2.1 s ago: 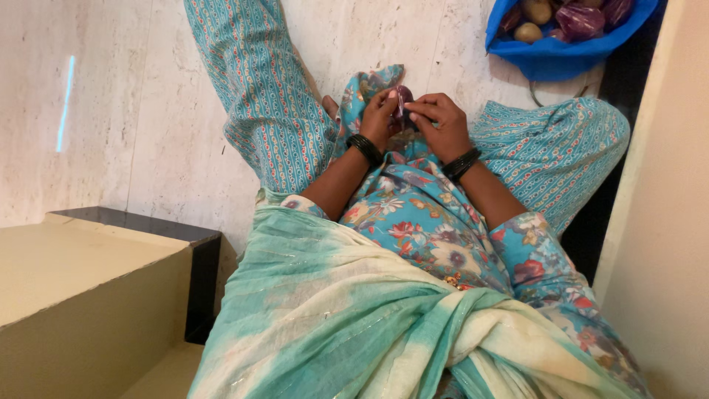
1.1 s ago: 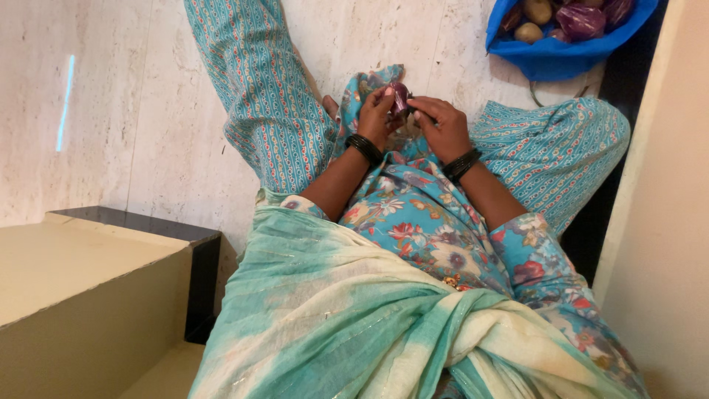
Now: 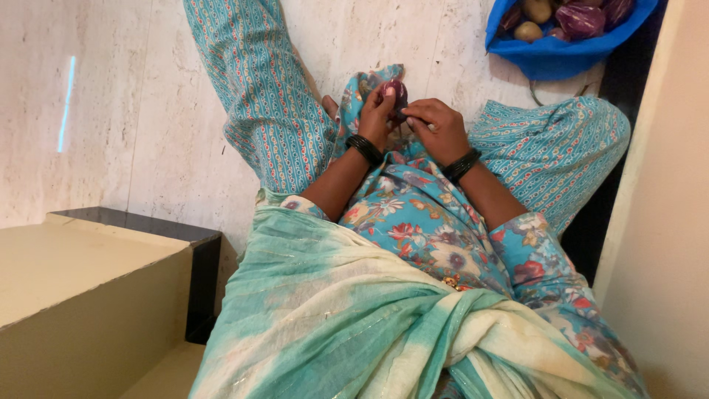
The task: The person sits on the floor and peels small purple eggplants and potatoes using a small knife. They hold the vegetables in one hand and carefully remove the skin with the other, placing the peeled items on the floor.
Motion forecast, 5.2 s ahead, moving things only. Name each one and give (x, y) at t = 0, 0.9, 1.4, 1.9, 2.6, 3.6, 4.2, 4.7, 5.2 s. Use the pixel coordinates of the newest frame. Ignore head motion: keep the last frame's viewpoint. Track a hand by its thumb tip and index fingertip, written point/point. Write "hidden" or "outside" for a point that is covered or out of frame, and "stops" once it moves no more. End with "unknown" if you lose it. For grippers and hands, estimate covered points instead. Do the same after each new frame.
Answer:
purple striped eggplant: (397, 96) (402, 99) (407, 105) (418, 113) (396, 100) (395, 100) (418, 114) (399, 102) (401, 116)
small blue peeler: (404, 115) (419, 102) (415, 110) (427, 96) (401, 124) (403, 119) (424, 97) (413, 116) (421, 115)
left hand: (391, 89)/(392, 82) (395, 93)/(399, 84) (399, 95)/(405, 92) (410, 103)/(416, 97) (385, 89)/(391, 88) (386, 89)/(389, 84) (409, 101)/(415, 100) (390, 92)/(396, 89) (402, 108)/(406, 105)
right hand: (411, 121)/(405, 110) (422, 111)/(419, 100) (422, 113)/(417, 104) (434, 102)/(431, 91) (409, 127)/(402, 120) (410, 127)/(404, 118) (434, 104)/(430, 95) (418, 120)/(412, 111) (427, 123)/(423, 115)

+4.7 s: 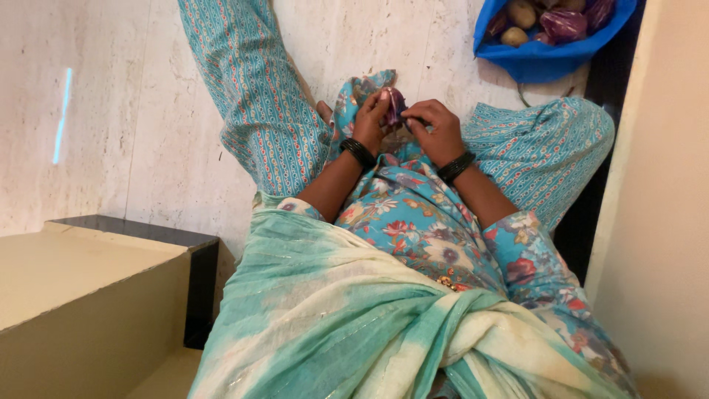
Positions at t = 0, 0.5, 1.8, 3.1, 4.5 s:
purple striped eggplant: (393, 105) (396, 118) (371, 118) (347, 107) (402, 103)
small blue peeler: (407, 119) (415, 117) (441, 125) (443, 126) (439, 107)
left hand: (384, 95)/(390, 92) (397, 110)/(400, 107) (372, 112)/(369, 101) (337, 99)/(346, 97) (387, 87)/(399, 95)
right hand: (412, 123)/(405, 113) (421, 126)/(417, 118) (447, 133)/(445, 125) (449, 133)/(447, 126) (446, 108)/(443, 98)

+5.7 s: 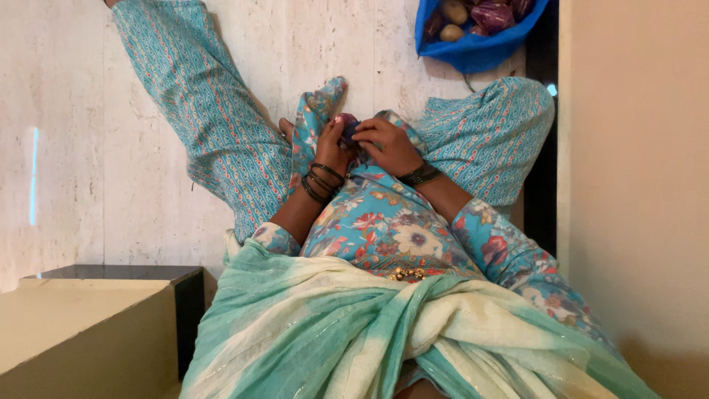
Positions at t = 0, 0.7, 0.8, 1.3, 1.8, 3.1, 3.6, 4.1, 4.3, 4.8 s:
purple striped eggplant: (347, 129) (352, 128) (352, 131) (367, 130) (366, 131) (346, 124) (367, 130) (358, 129) (374, 141) (346, 125)
small blue peeler: (357, 131) (364, 140) (362, 142) (380, 123) (372, 125) (360, 139) (378, 121) (366, 131) (378, 119) (358, 147)
left hand: (337, 118)/(347, 117) (338, 121)/(346, 117) (343, 120)/(350, 117) (361, 125)/(365, 116) (359, 122)/(367, 120) (346, 120)/(340, 108) (367, 131)/(364, 112) (354, 120)/(358, 120) (374, 135)/(379, 129) (341, 118)/(340, 108)
right hand: (363, 145)/(356, 139) (369, 143)/(363, 136) (367, 146)/(360, 139) (384, 127)/(380, 120) (380, 128)/(375, 123) (368, 142)/(363, 135) (384, 121)/(379, 113) (374, 133)/(366, 126) (384, 122)/(379, 115) (365, 149)/(357, 142)

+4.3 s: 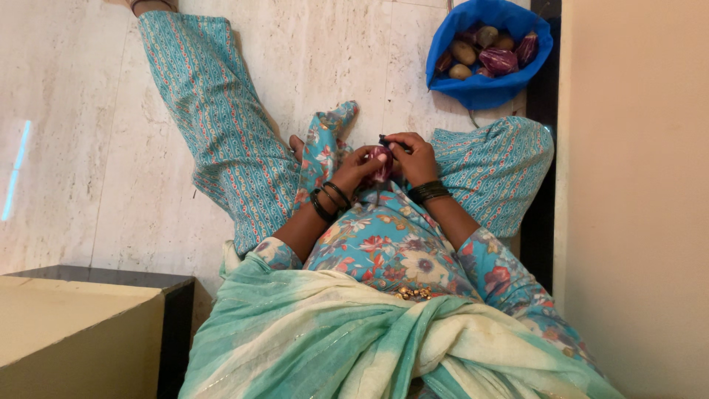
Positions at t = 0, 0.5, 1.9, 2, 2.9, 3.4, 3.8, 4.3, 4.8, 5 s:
purple striped eggplant: (380, 163) (354, 145) (375, 158) (367, 153) (363, 145) (364, 150) (370, 152) (361, 144) (369, 149) (355, 145)
small blue peeler: (387, 143) (366, 166) (383, 145) (380, 146) (382, 153) (376, 151) (384, 145) (374, 156) (382, 145) (369, 156)
left hand: (381, 157)/(385, 152) (350, 139)/(349, 129) (368, 147)/(377, 145) (359, 144)/(368, 142) (360, 142)/(358, 134) (363, 142)/(370, 141) (367, 146)/(370, 138) (352, 140)/(359, 143) (361, 144)/(363, 138) (347, 138)/(350, 132)
right hand: (392, 146)/(388, 138) (372, 169)/(366, 162) (387, 146)/(385, 140) (385, 149)/(381, 144) (385, 149)/(382, 142) (378, 154)/(375, 138) (388, 149)/(385, 138) (377, 156)/(373, 147) (385, 151)/(383, 141) (373, 162)/(369, 153)

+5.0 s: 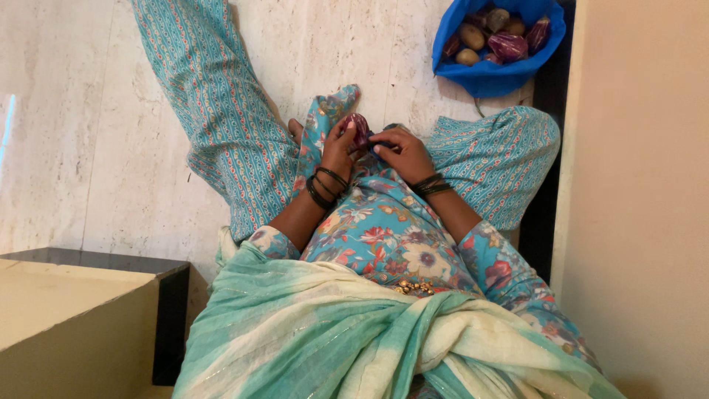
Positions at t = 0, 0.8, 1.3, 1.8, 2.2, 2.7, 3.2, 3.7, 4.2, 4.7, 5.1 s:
purple striped eggplant: (358, 131) (359, 131) (383, 148) (355, 132) (378, 144) (360, 133) (374, 144) (359, 135) (377, 143) (339, 51) (321, 35)
small blue peeler: (372, 143) (371, 145) (390, 133) (368, 150) (392, 132) (376, 141) (385, 138) (374, 149) (389, 136) (376, 134) (418, 78)
left hand: (350, 123)/(352, 117) (350, 123)/(356, 119) (377, 138)/(385, 137) (351, 125)/(353, 118) (374, 139)/(381, 133) (355, 126)/(359, 118) (371, 135)/(377, 131) (355, 129)/(357, 122) (370, 135)/(377, 132) (338, 43)/(330, 36) (322, 27)/outside
right hand: (377, 149)/(372, 140) (375, 150)/(372, 141) (394, 133)/(391, 125) (374, 157)/(369, 150) (395, 134)/(392, 125) (377, 149)/(375, 140) (391, 138)/(387, 132) (379, 151)/(376, 143) (394, 137)/(392, 129) (381, 134)/(378, 123) (423, 79)/(423, 67)

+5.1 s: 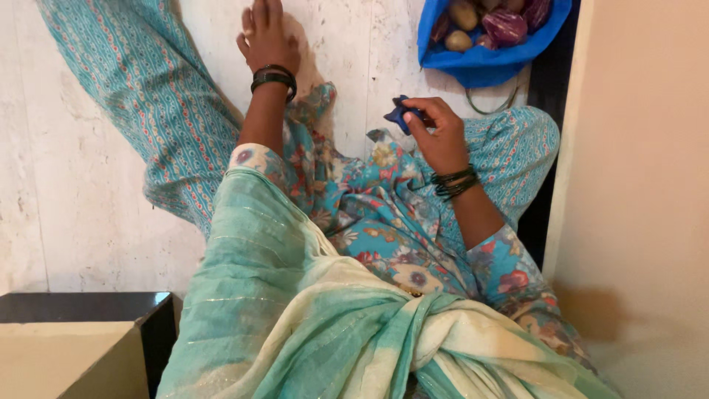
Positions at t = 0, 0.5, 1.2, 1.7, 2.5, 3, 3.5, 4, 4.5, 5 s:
purple striped eggplant: (291, 47) (263, 26) stops
small blue peeler: (402, 115) (464, 54) (445, 56) (366, 167) (354, 162) (356, 157) (348, 166) (341, 167) (353, 158) (344, 170)
small brown potato: (458, 41) (451, 42) (442, 43) (358, 145) (352, 139) (362, 148) (346, 133) (337, 131) (357, 148) (342, 132)
left hand: (291, 39)/(274, 1) (307, 67)/(276, 25) (370, 137)/(347, 107) (345, 156)/(356, 158) (340, 149)/(343, 151) (352, 157)/(354, 147) (337, 147)/(339, 140) (329, 144)/(329, 136) (348, 156)/(350, 148) (334, 145)/(335, 141)
right hand: (407, 116)/(407, 103) (459, 54)/(468, 39) (427, 68)/(445, 40) (349, 181)/(355, 153) (353, 166)/(348, 151) (363, 161)/(356, 150) (353, 167)/(349, 158) (349, 171)/(343, 160) (358, 160)/(352, 152) (351, 172)/(348, 164)

